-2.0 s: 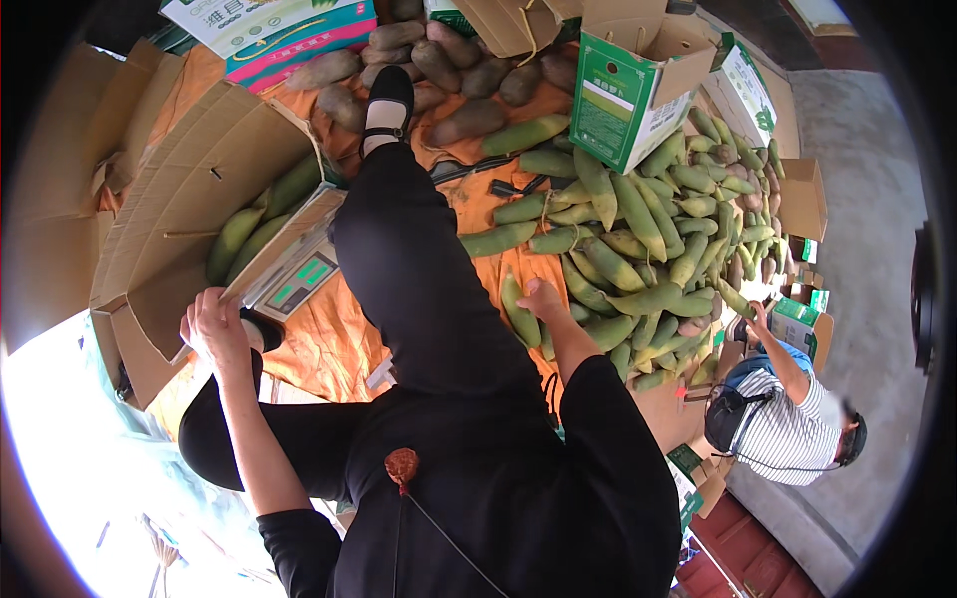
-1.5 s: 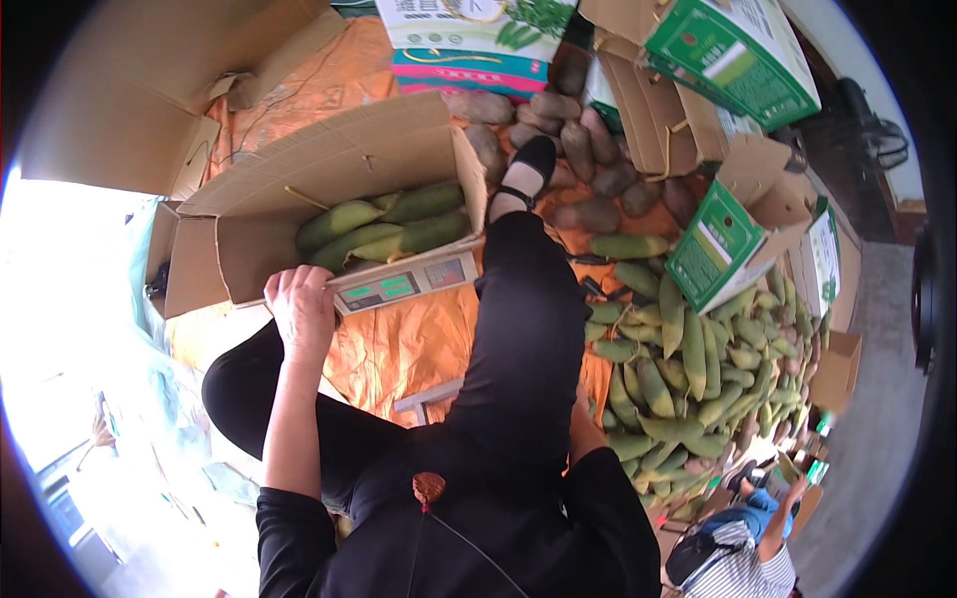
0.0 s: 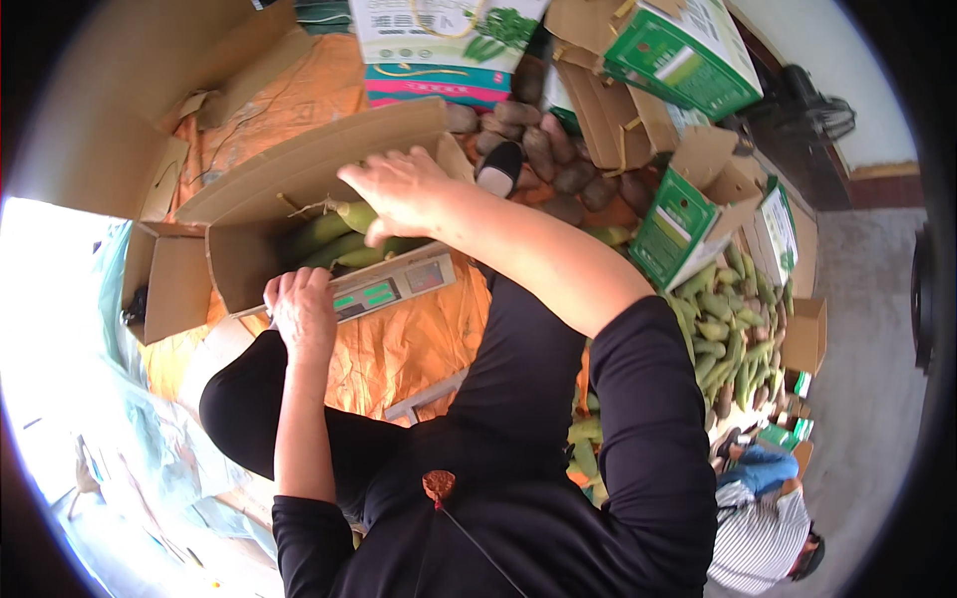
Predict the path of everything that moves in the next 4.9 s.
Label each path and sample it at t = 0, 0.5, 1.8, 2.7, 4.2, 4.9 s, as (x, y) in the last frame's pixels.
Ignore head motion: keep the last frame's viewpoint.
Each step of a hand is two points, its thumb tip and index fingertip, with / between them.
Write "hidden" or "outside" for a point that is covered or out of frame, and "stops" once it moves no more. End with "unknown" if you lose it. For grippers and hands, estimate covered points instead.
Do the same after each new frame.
green radish: (551, 320) (551, 320) hidden (365, 147) (391, 224) (391, 224)
left hand: (326, 289)/(326, 284) (319, 290)/(316, 280) (330, 289)/(326, 285) (333, 282)/(332, 281) (307, 326)/(282, 282) (308, 322)/(279, 282)
right hand: (377, 228)/(359, 177) (566, 241)/(572, 226) (553, 310)/(553, 305) (355, 186)/(345, 117) (535, 395)/(539, 391) (635, 391)/(640, 393)

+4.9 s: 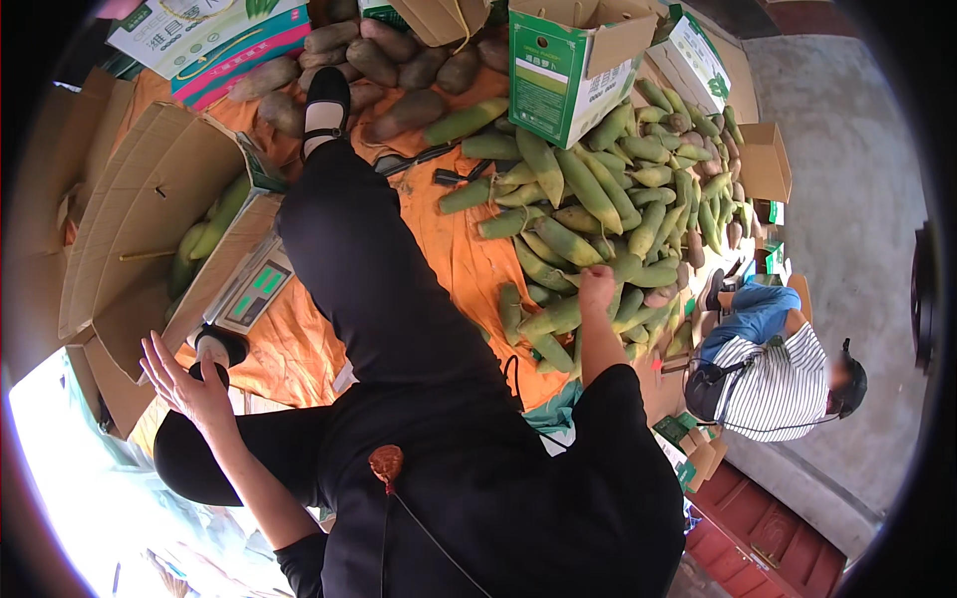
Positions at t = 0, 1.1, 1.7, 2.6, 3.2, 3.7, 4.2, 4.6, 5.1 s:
green radish: hidden hidden (278, 53) (179, 274) stops
left hand: (197, 349)/(152, 331) (217, 358)/(169, 332) (216, 357)/(168, 335) (213, 355)/(165, 335) (205, 358)/(158, 337) (190, 361)/(147, 343) (187, 354)/(147, 338) (188, 363)/(145, 344) (199, 359)/(155, 335)
right hand: (585, 269)/(592, 270) (589, 238)/(614, 227) (240, 134)/(194, 58) (312, 109)/(301, 80) (514, 265)/(515, 260) (531, 270)/(533, 262) (548, 315)/(553, 316) (572, 295)/(595, 304) (577, 293)/(589, 295)

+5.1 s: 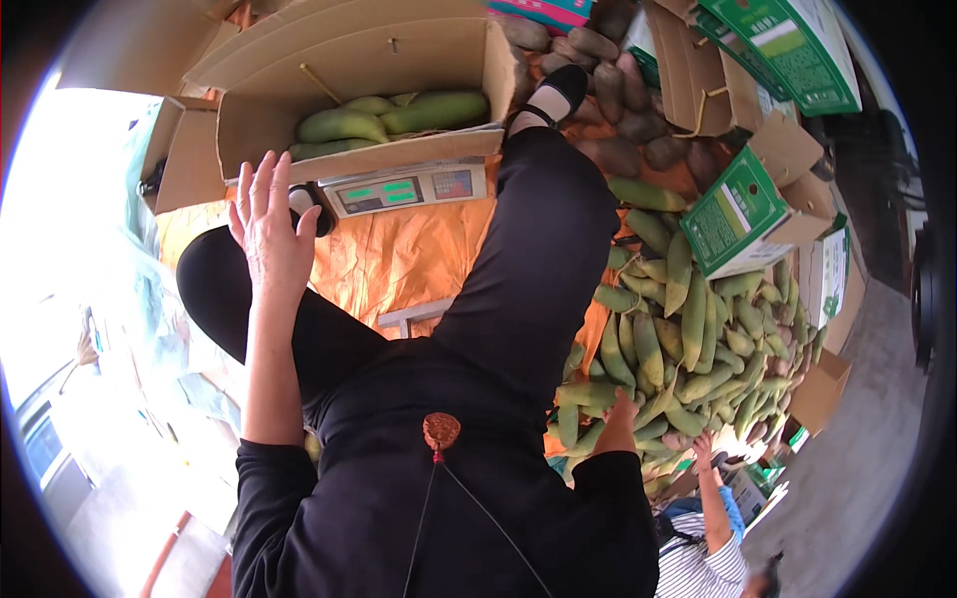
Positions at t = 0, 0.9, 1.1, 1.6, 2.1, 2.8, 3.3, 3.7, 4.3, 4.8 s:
green radish with pale tip: (591, 395) (661, 256) (696, 141) (487, 36) (411, 6) (354, 25) (365, 84) (380, 108) (406, 136) (421, 140)
left hand: (304, 209)/(282, 156) (311, 217)/(288, 166) (310, 218)/(288, 167) (298, 231)/(273, 180) (304, 233)/(282, 180) (306, 230)/(286, 182) (309, 236)/(288, 184) stops
right hand: (617, 388)/(623, 396) (676, 275)/(716, 258) (733, 194)/(800, 170) (579, 105)/(677, 21) (541, 128)/(627, 47) (450, 115)/(422, 57) (429, 133)/(391, 98) (430, 138)/(393, 110) (413, 134)/(410, 125) (414, 113)/(402, 102)

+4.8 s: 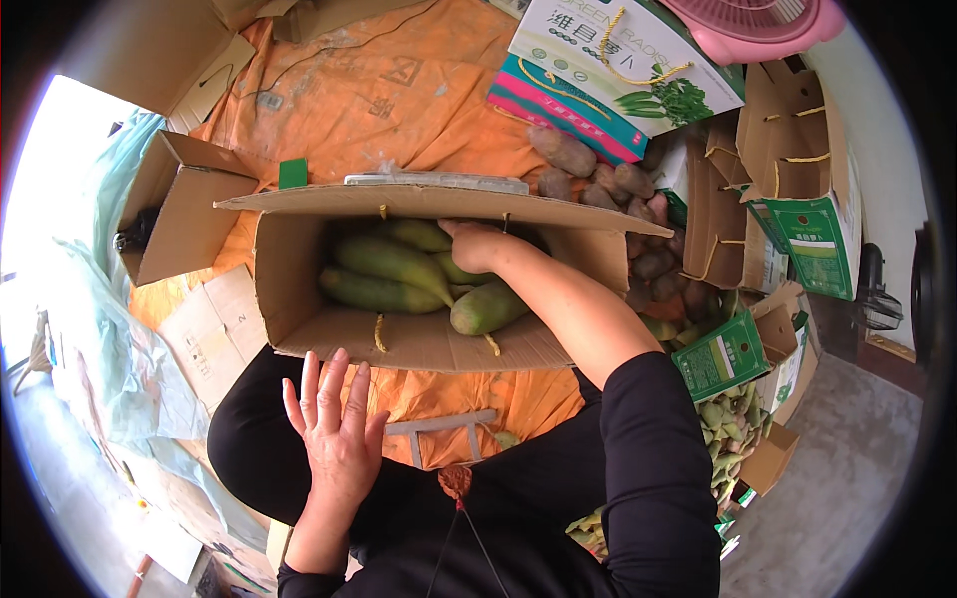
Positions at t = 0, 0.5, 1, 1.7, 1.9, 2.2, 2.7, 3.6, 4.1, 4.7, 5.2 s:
cardboard radish gift box with yellow handles: (437, 275) (437, 275) (437, 275) (437, 275) (437, 275) (437, 275) (437, 275) (443, 264) (440, 258) (447, 246) (404, 215)
right hand: (465, 246)/(445, 220) (464, 256)/(438, 227) (469, 254)/(438, 228) (480, 258)/(495, 258) (480, 263)/(495, 261) (488, 264)/(490, 258) (533, 294)/(532, 275) (625, 289)/(629, 290) (609, 275)/(629, 285) (599, 272)/(611, 271) (599, 227)/(612, 230)

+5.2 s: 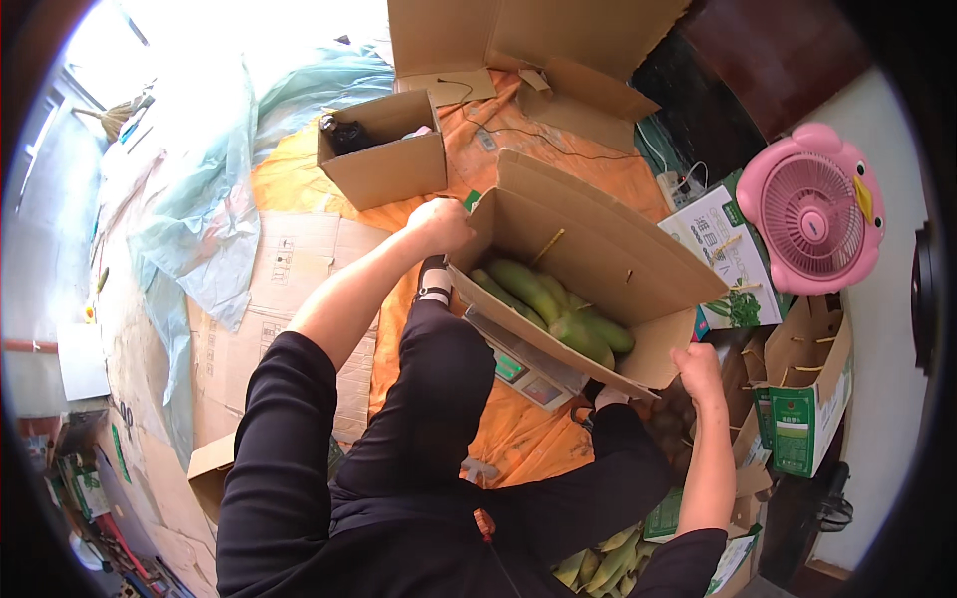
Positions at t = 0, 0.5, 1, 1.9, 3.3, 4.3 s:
cardboard radish gift box with yellow handles: (580, 281) (383, 249) (237, 407) (226, 441) stops
left hand: (473, 236)/(456, 232) (270, 263)/(271, 261) (184, 438)/(181, 441) (357, 400)/(357, 396) (383, 402)/(383, 400) (315, 461)/(313, 454)
right hand: (674, 350)/(677, 359) (538, 251)/(561, 260) (310, 384)/(325, 374) (513, 309)/(505, 304) unknown

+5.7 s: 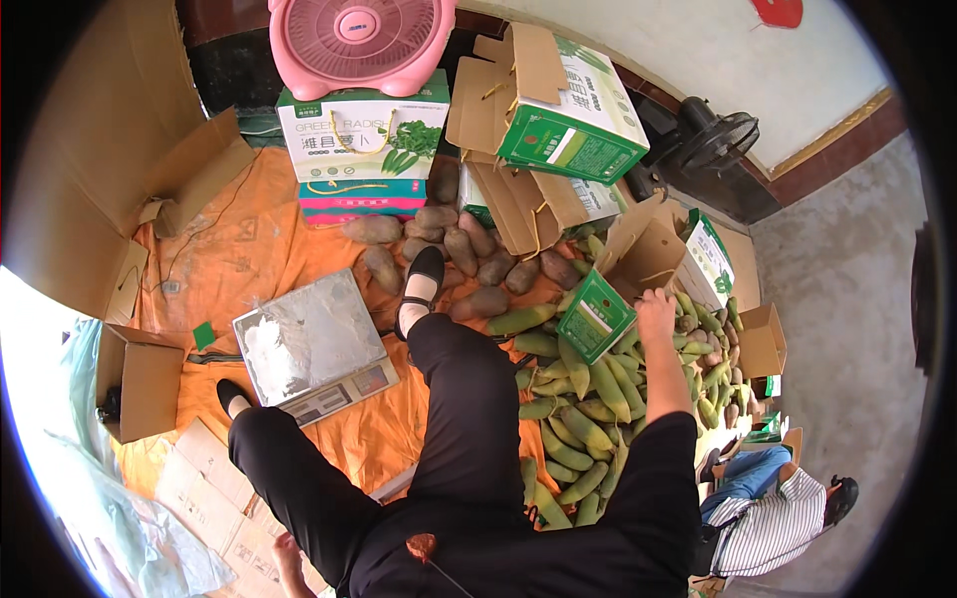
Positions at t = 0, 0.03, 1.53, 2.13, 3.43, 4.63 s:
green and white cardboard gift box: (625, 284) (625, 283) (339, 269) (322, 286) (275, 307) (269, 355)
left hand: (294, 535)/(292, 530) (293, 536)/(291, 531) (211, 456)/(207, 444) (210, 447)/(205, 432) (279, 389)/(271, 354) (281, 407)/(284, 399)
right hand: (645, 309)/(641, 308) (646, 313)/(643, 314) (252, 363)/(253, 362) (385, 305)/(387, 307) (508, 381)/(508, 376) (465, 383)/(460, 374)

